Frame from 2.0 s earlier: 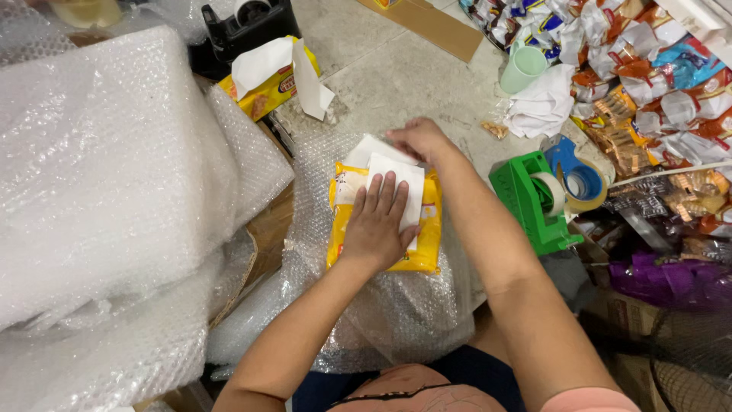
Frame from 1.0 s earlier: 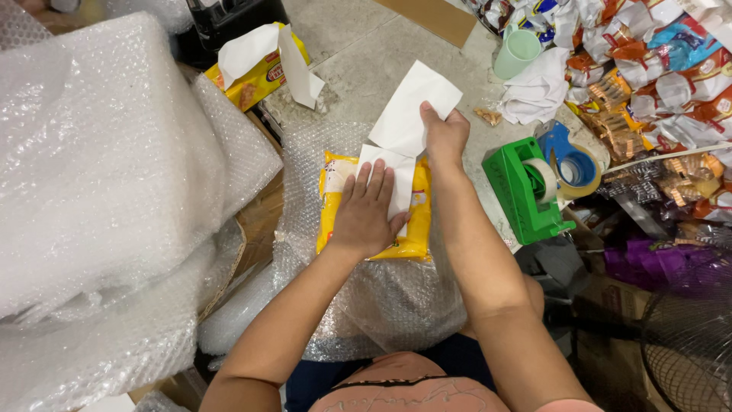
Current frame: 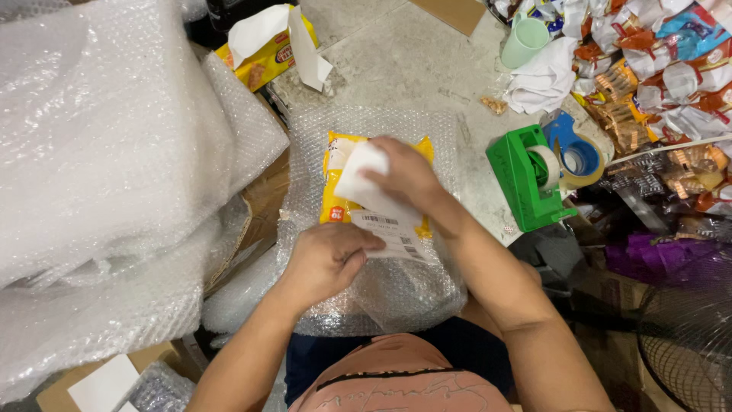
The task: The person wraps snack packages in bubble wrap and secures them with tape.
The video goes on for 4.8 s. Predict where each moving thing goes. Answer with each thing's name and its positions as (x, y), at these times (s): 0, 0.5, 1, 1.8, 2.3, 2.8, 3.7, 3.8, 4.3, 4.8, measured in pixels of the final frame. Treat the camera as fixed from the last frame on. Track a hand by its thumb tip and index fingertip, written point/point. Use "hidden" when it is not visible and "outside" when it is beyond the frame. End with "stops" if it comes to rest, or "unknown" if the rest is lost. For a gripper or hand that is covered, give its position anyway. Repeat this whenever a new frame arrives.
white paper slip: (364, 175) (394, 197) (373, 182) stops
white shipping label: (387, 233) (346, 165) (543, 269) (538, 282) (453, 332) stops
bubble wrap sheet: hidden hidden hidden hidden hidden (218, 250) (172, 263) (188, 262) (210, 294) (201, 319)
stack of bubble wrap sheets: (103, 137) (103, 137) (103, 137) (103, 137) outside (23, 230) outside outside (34, 218) (59, 224)
left hand: (365, 248)/(376, 243) (330, 195)/(318, 178) (469, 291)/(472, 278) (282, 255)/(282, 231) (162, 204)/(104, 146) (177, 322)/(119, 271) (36, 272)/outside outside (164, 272)/(94, 208) (221, 270)/(135, 215)
right hand: (372, 164)/(384, 140) (392, 239)/(384, 171) (551, 218)/(532, 215) (542, 234)/(561, 232) (517, 205)/(535, 190) (261, 201)/(248, 195) (246, 228)/(256, 204) (263, 220)/(272, 202) (257, 229)/(261, 191) (236, 239)/(239, 200)

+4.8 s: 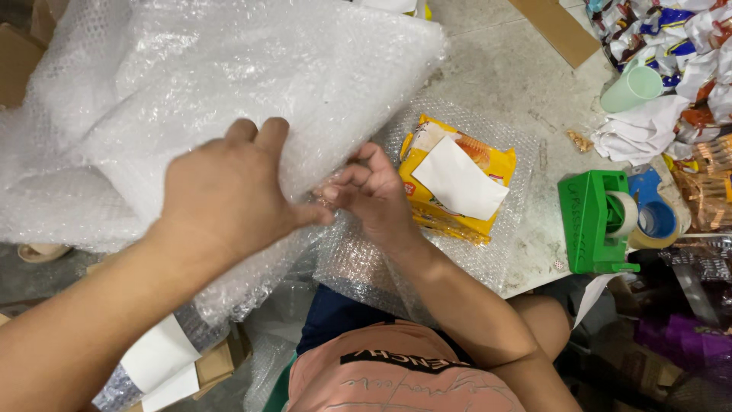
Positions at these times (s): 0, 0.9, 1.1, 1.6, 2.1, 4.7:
bubble wrap sheet: (280, 246) (373, 263) (527, 311) (617, 214) (505, 150) (573, 120)
stack of bubble wrap sheets: (229, 114) (162, 80) (162, 93) (306, 90) stops
left hand: (324, 205)/(271, 132) (117, 118)/(52, 40) (188, 187)/(179, 128) (550, 250)/(535, 165) (498, 163)/(501, 163) unknown
right hand: (333, 186)/(344, 153) (490, 337)/(488, 343) (570, 297)/(556, 301) (703, 270)/(675, 244) (549, 176)/(568, 146) (671, 139)/(690, 123)

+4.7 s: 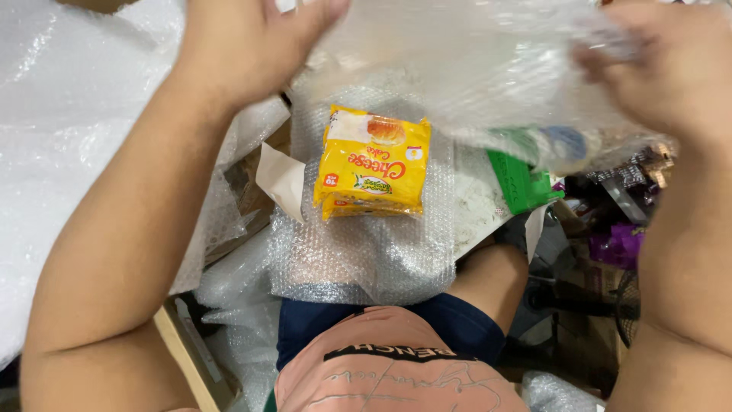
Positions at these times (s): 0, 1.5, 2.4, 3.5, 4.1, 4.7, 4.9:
bubble wrap sheet: (469, 74) (380, 162) (377, 155) (362, 148) (361, 148) (358, 156) (361, 156)
right hand: (557, 70)/(570, 50) (425, 217)/(431, 177) (474, 191)/(512, 163) (364, 156)/(355, 131) (357, 156)/(349, 129) (357, 154)/(349, 128) (354, 165)/(351, 128)

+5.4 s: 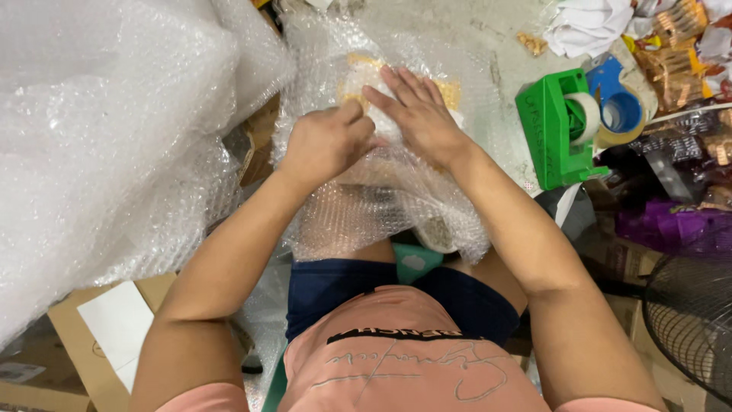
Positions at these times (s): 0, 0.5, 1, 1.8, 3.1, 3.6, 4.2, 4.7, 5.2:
yellow cheese cake snack packs: (398, 120) (398, 120) (398, 120) (398, 120) (397, 122) (415, 116) (393, 124) (407, 120) (410, 112)
bubble wrap sheet: (389, 103) (390, 101) (399, 99) (394, 100) (397, 116) (392, 102) (373, 131) (376, 125) (397, 108)
left hand: (383, 145)/(362, 132) (380, 132)/(371, 92) (381, 132)/(371, 91) (370, 147)/(367, 104) (379, 33)/(367, 10) (362, 160)/(373, 152) (310, 81)/(330, 74) (332, 28)/(326, 26) (384, 53)/(366, 54)
right hand: (397, 136)/(369, 87) (380, 277)/(377, 249) (480, 208)/(508, 180) (382, 151)/(409, 113) (383, 133)/(408, 133) (412, 74)/(431, 95) (404, 153)/(436, 144) (396, 158)/(429, 148) (397, 163)/(424, 154)

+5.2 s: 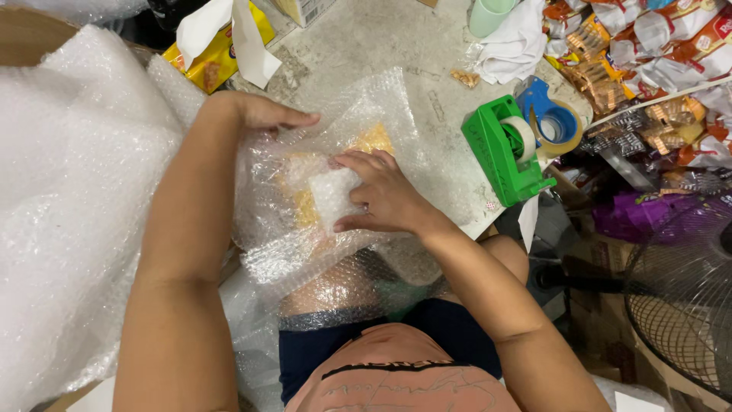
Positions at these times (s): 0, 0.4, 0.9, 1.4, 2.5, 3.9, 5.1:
yellow cheese cake snack packs: (341, 183) (347, 186) (341, 195) (345, 206) (347, 211) (352, 213) (328, 206)
bubble wrap sheet: (332, 177) (335, 180) (337, 188) (331, 202) (337, 217) (332, 218) (315, 209)
left hand: (309, 132)/(296, 131) (328, 143)/(321, 134) (335, 157)/(320, 151) (341, 255)/(320, 175) (308, 238)/(270, 168) (359, 251)/(350, 176) (347, 231)/(320, 175)
right hand: (339, 234)/(367, 215) (335, 234)/(364, 215) (329, 228)/(353, 209) (369, 128)/(353, 119) (367, 241)/(346, 163) (350, 237)/(358, 203) (430, 190)/(440, 206)

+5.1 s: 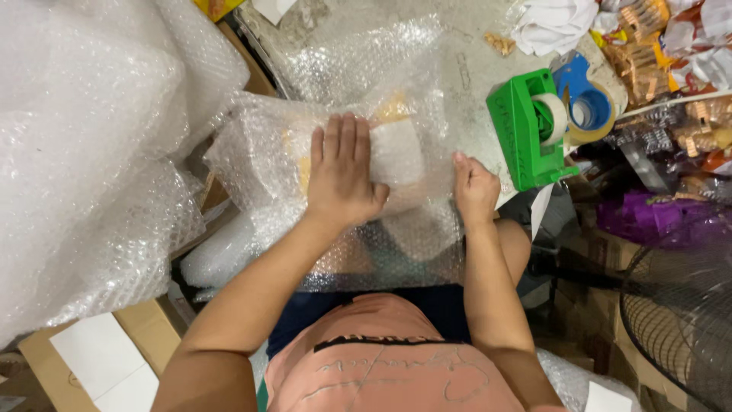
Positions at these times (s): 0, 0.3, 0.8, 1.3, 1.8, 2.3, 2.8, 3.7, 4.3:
yellow cheese cake snack packs: (357, 154) (361, 159) (367, 160) (391, 158) (374, 157) (374, 164) (367, 131) (377, 133) (377, 135)
bubble wrap sheet: (341, 158) (353, 161) (364, 165) (369, 155) (345, 164) (347, 172) (340, 143) (354, 144) (357, 144)
blue tape dispenser with tape roll: (584, 101) (584, 101) (584, 101) (612, 88) (611, 86) (374, 61) (417, 161) (453, 186) (469, 198)
left hand: (373, 183)/(353, 121) (382, 187)/(364, 128) (339, 189)/(278, 120) (389, 207)/(359, 116) (389, 202)/(356, 115) (392, 199)/(342, 106) (392, 167)/(340, 94) stops
right hand: (461, 156)/(467, 175) (392, 168)/(405, 134) (369, 135)/(368, 121) (553, 94)/(570, 74) (627, 78)/(642, 52) (383, 32)/outside (440, 163)/(451, 114) (393, 220)/(395, 207) (427, 240)/(418, 229)

